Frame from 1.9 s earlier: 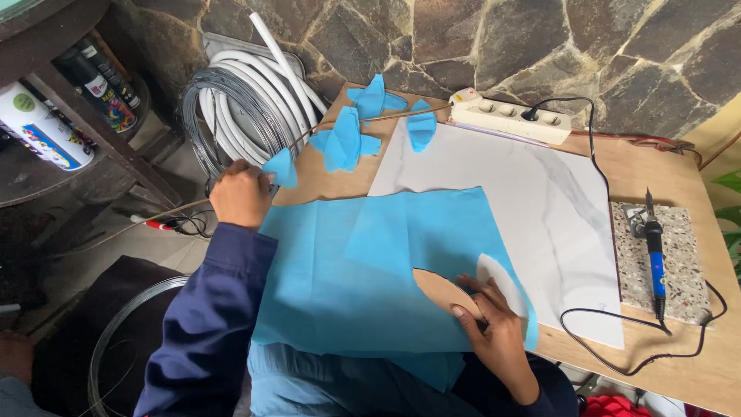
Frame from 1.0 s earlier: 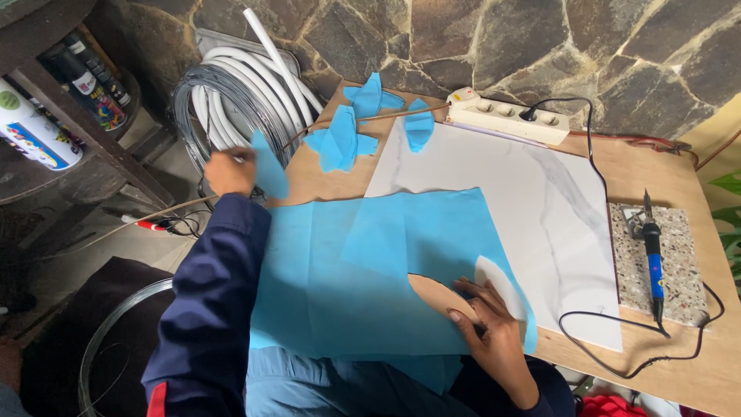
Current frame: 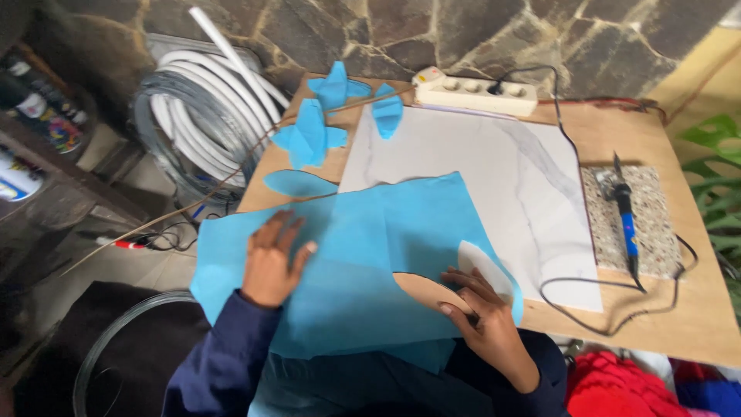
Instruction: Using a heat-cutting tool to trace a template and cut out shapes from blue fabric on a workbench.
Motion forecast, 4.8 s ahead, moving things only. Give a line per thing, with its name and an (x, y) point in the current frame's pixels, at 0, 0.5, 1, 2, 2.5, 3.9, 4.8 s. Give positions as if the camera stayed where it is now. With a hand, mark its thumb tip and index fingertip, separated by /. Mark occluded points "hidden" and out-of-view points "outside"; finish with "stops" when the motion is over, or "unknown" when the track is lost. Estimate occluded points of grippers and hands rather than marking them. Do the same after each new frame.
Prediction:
large blue fabric sheet: (347, 266) (343, 263) (343, 262) (351, 237) (350, 233) (361, 227) (362, 226)
brown leaf-shaped template: (428, 293) (600, 262) (459, 232) (491, 240) (462, 235) (481, 239) (481, 241)
left hand: (313, 246)/(303, 219) (425, 297)/(424, 255) (432, 293)/(432, 255) (449, 246)/(444, 214) (444, 244)/(453, 215) (482, 264)/(474, 228) (482, 267)/(475, 232)
right hand: (442, 306)/(458, 312) (604, 291)/(594, 306) (470, 256)/(481, 220) (508, 260)/(524, 234) (478, 251)/(485, 235) (515, 272)/(517, 260) (516, 269)/(518, 259)

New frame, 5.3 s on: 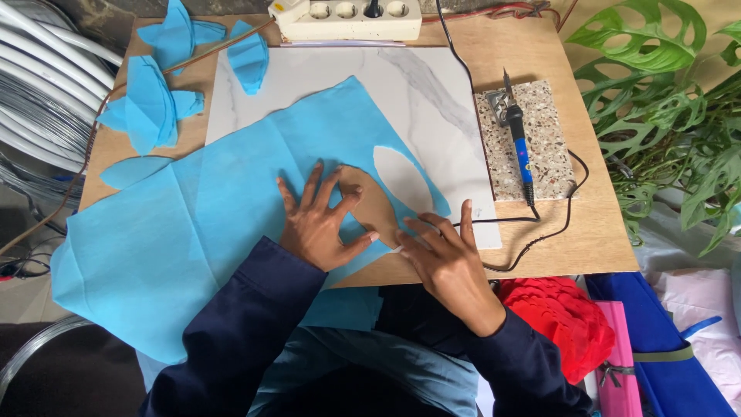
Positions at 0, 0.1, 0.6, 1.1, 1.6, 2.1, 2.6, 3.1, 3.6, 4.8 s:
blue and black soldering iron: (519, 137) (519, 137) (519, 137) (519, 137) (515, 134) (530, 155) (429, 163) (423, 162) (419, 164) (447, 192)
right hand: (398, 250)/(396, 236) (407, 247)/(407, 233) (429, 240)/(429, 224) (571, 174)/(555, 165) (523, 155)/(515, 154) (515, 153)/(521, 139) (414, 165)/(417, 154) (404, 162)/(405, 155) (402, 163)/(402, 156) (432, 189)/(430, 185)

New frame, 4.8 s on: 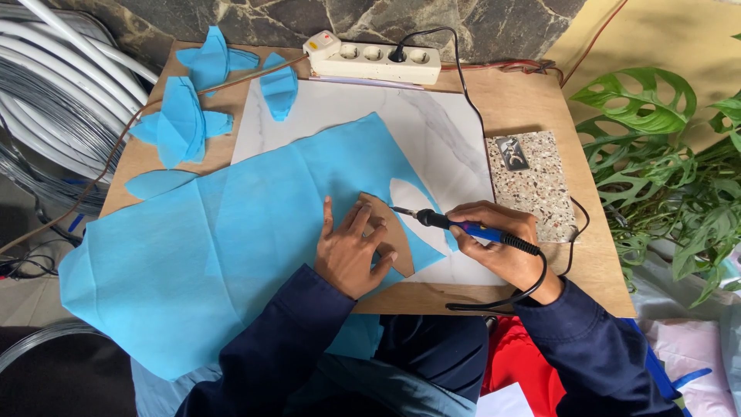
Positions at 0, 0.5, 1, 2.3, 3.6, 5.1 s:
blue and black soldering iron: (461, 227) (473, 249) (475, 279) (480, 340) (434, 196) (456, 218)
right hand: (453, 224)/(451, 220) (464, 246)/(458, 244) (468, 278)/(457, 272) (472, 336)/(465, 328) (424, 196)/(427, 188) (444, 217)/(442, 214)

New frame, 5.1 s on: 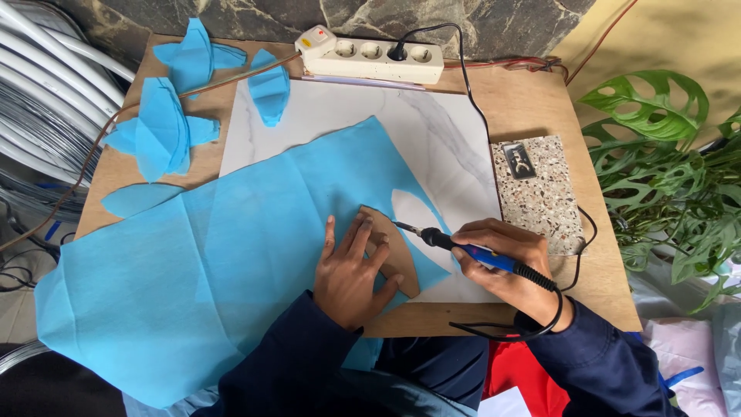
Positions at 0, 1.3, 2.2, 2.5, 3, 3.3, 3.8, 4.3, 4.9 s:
blue and black soldering iron: (470, 250) (443, 189) (397, 149) (465, 187) (597, 350) (498, 384) (411, 361) (398, 353) (407, 359)
left hand: (399, 275)/(385, 247) (397, 275)/(383, 250) (398, 274)/(382, 250) (395, 271)/(383, 249) (379, 246)/(372, 240) (384, 246)/(372, 231) (376, 226)/(381, 225) (380, 234)/(384, 226) (387, 218)/(373, 233)
right hand: (455, 245)/(453, 243) (423, 219)/(424, 203) (379, 210)/(386, 165) (456, 210)/(447, 184) (606, 383)/(598, 343) (479, 378)/(489, 367) (394, 349)/(404, 347) (380, 342)/(391, 338) (392, 345)/(394, 343)

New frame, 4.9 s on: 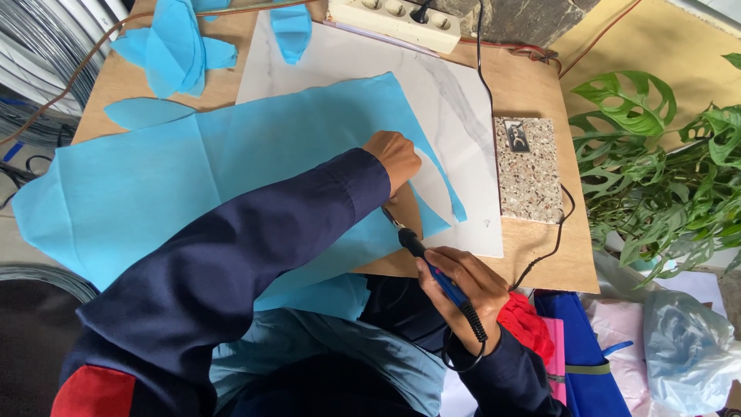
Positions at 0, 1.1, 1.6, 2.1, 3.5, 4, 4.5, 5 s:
blue and black soldering iron: (432, 270) (486, 283) (496, 287) (504, 291) (437, 258) (452, 271) (479, 277) (491, 283)
left hand: (401, 165)/(389, 176) (394, 215)/(384, 185) (395, 214)/(384, 185) (394, 214)/(383, 185) (380, 174)/(379, 176) (386, 187)/(381, 179) (394, 204)/(377, 179) (393, 202)/(374, 180)
right hand: (418, 259)/(422, 256) (469, 274)/(474, 271) (481, 280)/(486, 277) (491, 286)/(496, 286) (420, 247)/(426, 245) (440, 262)/(444, 261) (467, 270)/(470, 272) (478, 277)/(482, 275)

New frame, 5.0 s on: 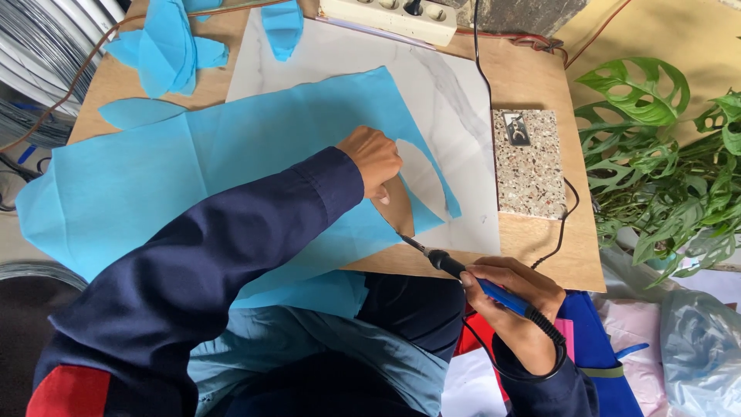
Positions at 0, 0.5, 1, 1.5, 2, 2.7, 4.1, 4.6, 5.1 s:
brown leaf-shaped template: (394, 199) (394, 199) (389, 197) (374, 185) (369, 183) (369, 187) (371, 186) stops
blue and black soldering iron: (477, 281) (530, 276) (447, 173) (378, 140) (355, 139) (349, 147) (361, 181) (375, 187) (382, 194)
left hand: (387, 200)/(366, 177) (383, 197)/(368, 186) (401, 217)/(379, 179) (380, 190)/(379, 182) (387, 202)/(386, 189) (396, 204)/(390, 191) (400, 214)/(395, 202) (410, 221)/(405, 213) (403, 223)/(401, 207)
right hand: (463, 275)/(468, 273) (526, 271)/(531, 270) (427, 167)/(436, 163) (361, 129)/(369, 134) (336, 128)/(351, 135) (329, 137)/(345, 145) (347, 169)/(355, 181) (361, 175)/(365, 187) (367, 182)/(373, 194)

